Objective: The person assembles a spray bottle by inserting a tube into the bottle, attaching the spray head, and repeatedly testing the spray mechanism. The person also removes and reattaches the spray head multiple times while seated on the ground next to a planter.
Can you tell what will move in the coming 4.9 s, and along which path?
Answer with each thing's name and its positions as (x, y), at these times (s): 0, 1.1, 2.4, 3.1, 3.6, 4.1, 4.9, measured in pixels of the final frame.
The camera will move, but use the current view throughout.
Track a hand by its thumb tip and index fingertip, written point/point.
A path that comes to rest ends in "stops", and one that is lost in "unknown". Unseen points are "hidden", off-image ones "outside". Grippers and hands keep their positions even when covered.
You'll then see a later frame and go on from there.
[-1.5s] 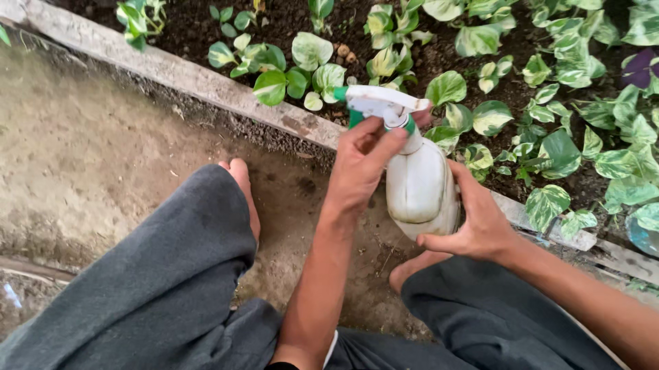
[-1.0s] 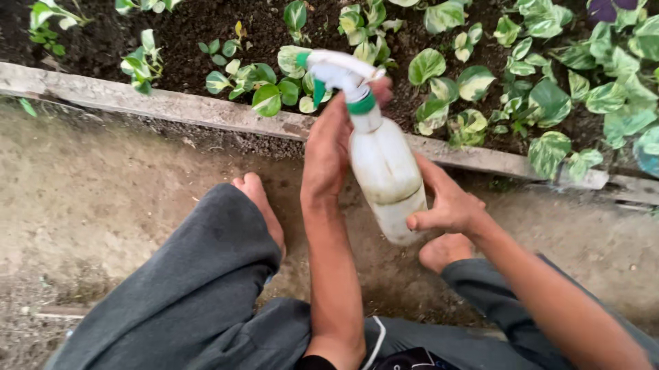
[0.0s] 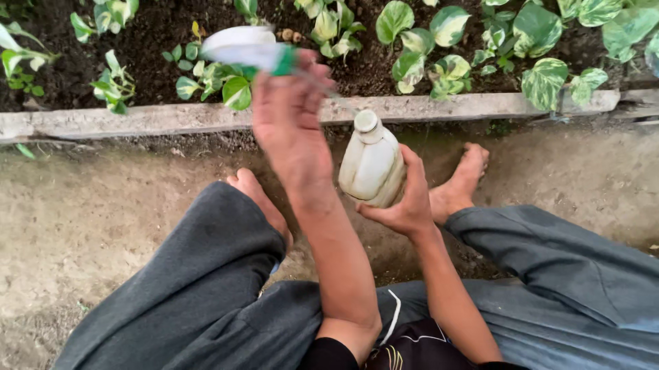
translucent white plastic bottle: (372, 164) (350, 186) stops
white and green spray head with dip tube: (250, 51) (192, 93) (198, 85) (199, 86) (200, 85) (203, 90) (376, 114)
left hand: (281, 79)/(280, 51) (202, 109)/(217, 77) (211, 114)/(236, 81) (213, 114)/(237, 83) (212, 112)/(233, 83) (210, 108)/(227, 76) (376, 143)/(377, 116)
right hand: (359, 205)/(399, 145) (359, 199)/(369, 149) (394, 143)/(403, 135) (409, 142)/(416, 134) (518, 169)/(515, 158) (403, 150)/(410, 147) (379, 160)/(391, 140)

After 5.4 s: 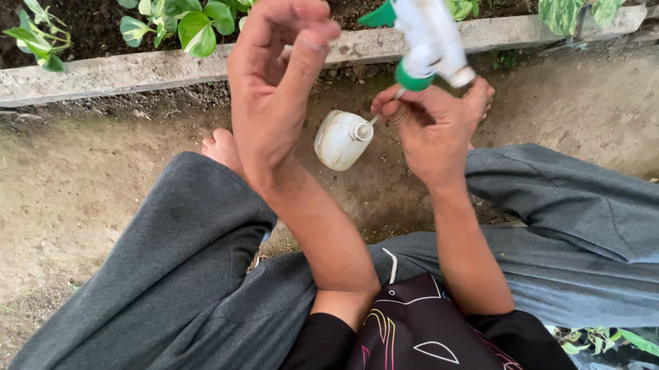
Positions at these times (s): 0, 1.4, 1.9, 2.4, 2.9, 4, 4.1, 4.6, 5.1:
translucent white plastic bottle: (342, 140) (346, 153) (342, 144) (347, 156) (343, 155) (379, 61) (395, 44) (408, 64) (390, 76)
white and green spray head with dip tube: (424, 36) (391, 115) (381, 126) (389, 114) (383, 124) outside outside outside outside
left hand: (327, 34)/(323, 21) (375, 124)/(380, 103) (370, 89)/(354, 58) (382, 121)/(385, 103) (372, 128)/(373, 116) outside outside outside outside
right hand: (387, 104)/(387, 99) (357, 144)/(376, 107) (359, 139)/(364, 116) (355, 134)/(362, 111) (343, 149)/(369, 111) (339, 106)/(386, 26) (348, 96)/outside (416, 114)/outside (420, 113)/(343, 23)

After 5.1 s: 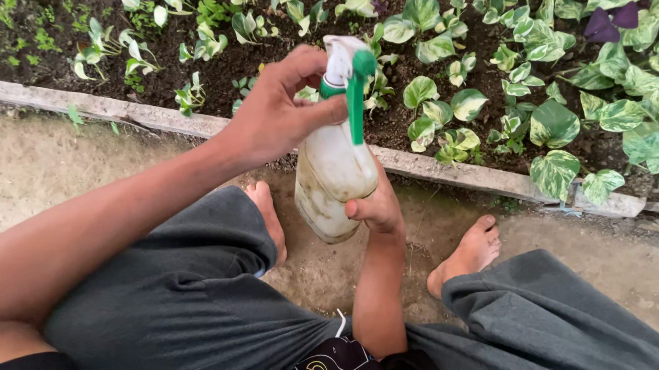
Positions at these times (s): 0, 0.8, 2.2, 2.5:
translucent white plastic bottle: (335, 175) (336, 175) (311, 142) (309, 146)
white and green spray head with dip tube: (348, 70) (343, 36) (313, 53) (312, 55)
left hand: (348, 100)/(356, 75) (349, 91)/(353, 69) (349, 71)/(325, 57) (347, 63)/(325, 55)
right hand: (353, 207)/(337, 136) (351, 209)/(342, 131) (276, 165)/(342, 124) (276, 166)/(340, 125)

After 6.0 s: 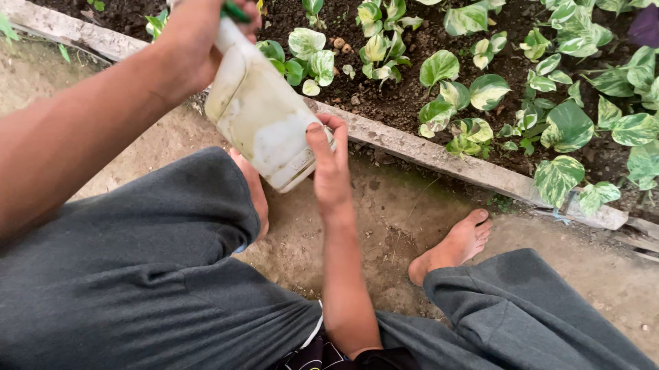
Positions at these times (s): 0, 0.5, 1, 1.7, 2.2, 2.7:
translucent white plastic bottle: (263, 115) (259, 115) (278, 116) (281, 117) (305, 166) (286, 192)
white and green spray head with dip tube: (233, 10) (248, 21) (263, 31) (267, 20) (325, 124) (307, 168)
right hand: (312, 115)/(316, 106) (316, 106)/(311, 95) (307, 108)/(244, 110) (319, 121)/(309, 86) (285, 183)/(352, 108) (275, 196)/(322, 123)

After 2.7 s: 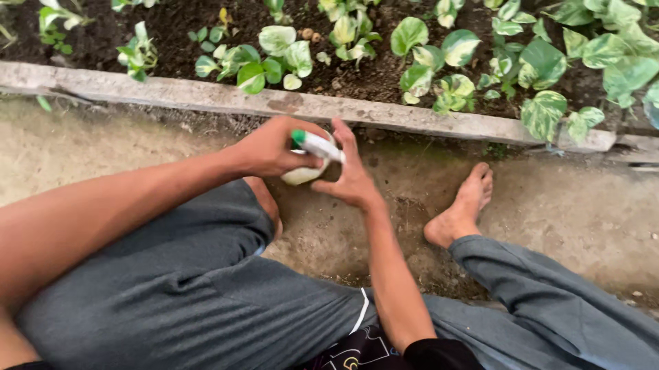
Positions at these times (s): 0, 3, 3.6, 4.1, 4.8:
translucent white plastic bottle: (304, 170) (314, 162) (314, 162) (314, 162) (305, 148)
white and green spray head with dip tube: (316, 145) hidden hidden (322, 85) (340, 88)
right hand: (292, 180)/(320, 100) (360, 133)/(351, 132) (369, 141)/(368, 139) (378, 166)/(390, 165) (310, 176)/(331, 129)

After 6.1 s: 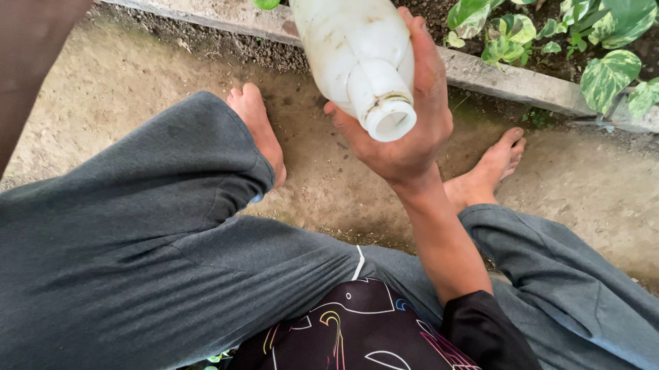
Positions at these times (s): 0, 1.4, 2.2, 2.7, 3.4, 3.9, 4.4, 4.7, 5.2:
translucent white plastic bottle: (355, 51) (357, 33) (376, 53) (345, 73) (342, 99) (338, 87) (338, 94) (331, 101) (288, 137)
left hand: (265, 97)/(237, 39) (229, 58)/outside (304, 67)/outside (348, 39)/outside (324, 3)/outside (342, 10)/outside outside outside outside/(356, 24)
right hand: (328, 101)/(424, 25) (341, 86)/(411, 22) (331, 87)/(394, 19) (322, 106)/(365, 23) (336, 123)/(358, 33) (329, 104)/(365, 11) (336, 108)/(369, 12) (335, 105)/(367, 10) (310, 139)/(338, 37)

